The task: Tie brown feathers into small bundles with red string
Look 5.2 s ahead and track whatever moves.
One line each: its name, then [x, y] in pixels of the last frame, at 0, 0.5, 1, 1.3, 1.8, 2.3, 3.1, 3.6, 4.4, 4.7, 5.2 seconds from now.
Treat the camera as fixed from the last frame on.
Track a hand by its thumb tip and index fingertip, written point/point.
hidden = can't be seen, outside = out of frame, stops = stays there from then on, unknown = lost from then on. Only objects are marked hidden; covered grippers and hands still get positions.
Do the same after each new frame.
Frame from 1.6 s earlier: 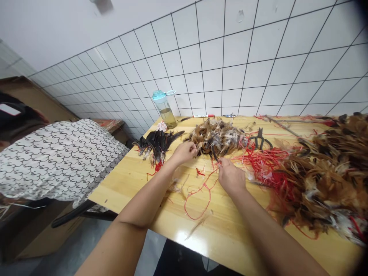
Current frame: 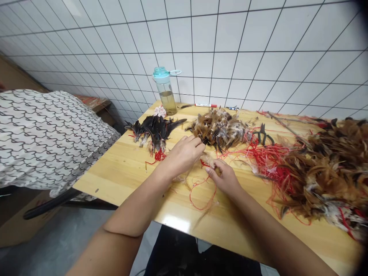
small brown feather bundle: [209, 163] [218, 157] [217, 158] [216, 157] [218, 157] [218, 157] [217, 159] [216, 159] [224, 153] [223, 153] [219, 158]
left hand: [202, 152]/[199, 153] [214, 156]/[214, 156] [216, 153]/[215, 157] [216, 153]/[213, 157] [217, 155]/[213, 162] [219, 156]/[217, 161] [220, 160]/[217, 158] [220, 160]/[215, 159] [206, 155]/[207, 153] [205, 153]/[207, 155] [216, 159]/[214, 160]
right hand: [207, 168]/[210, 172] [221, 157]/[218, 166] [220, 157]/[218, 167] [215, 161]/[214, 167] [219, 161]/[216, 164] [218, 162]/[217, 162] [218, 162]/[218, 167] [216, 162]/[214, 165] [223, 156]/[223, 161] [223, 157]/[223, 162] [219, 160]/[217, 163]

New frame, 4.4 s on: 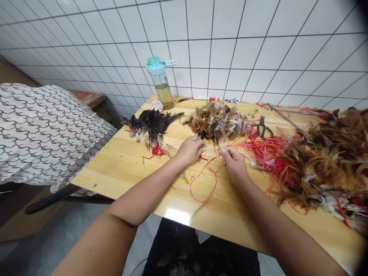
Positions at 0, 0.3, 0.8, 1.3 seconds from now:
left hand: [204, 148]/[205, 147] [203, 146]/[205, 149] [214, 152]/[212, 153] [210, 147]/[212, 145]
right hand: [221, 149]/[221, 154] [220, 150]/[221, 155] [217, 153]/[215, 157] [216, 155]/[217, 159]

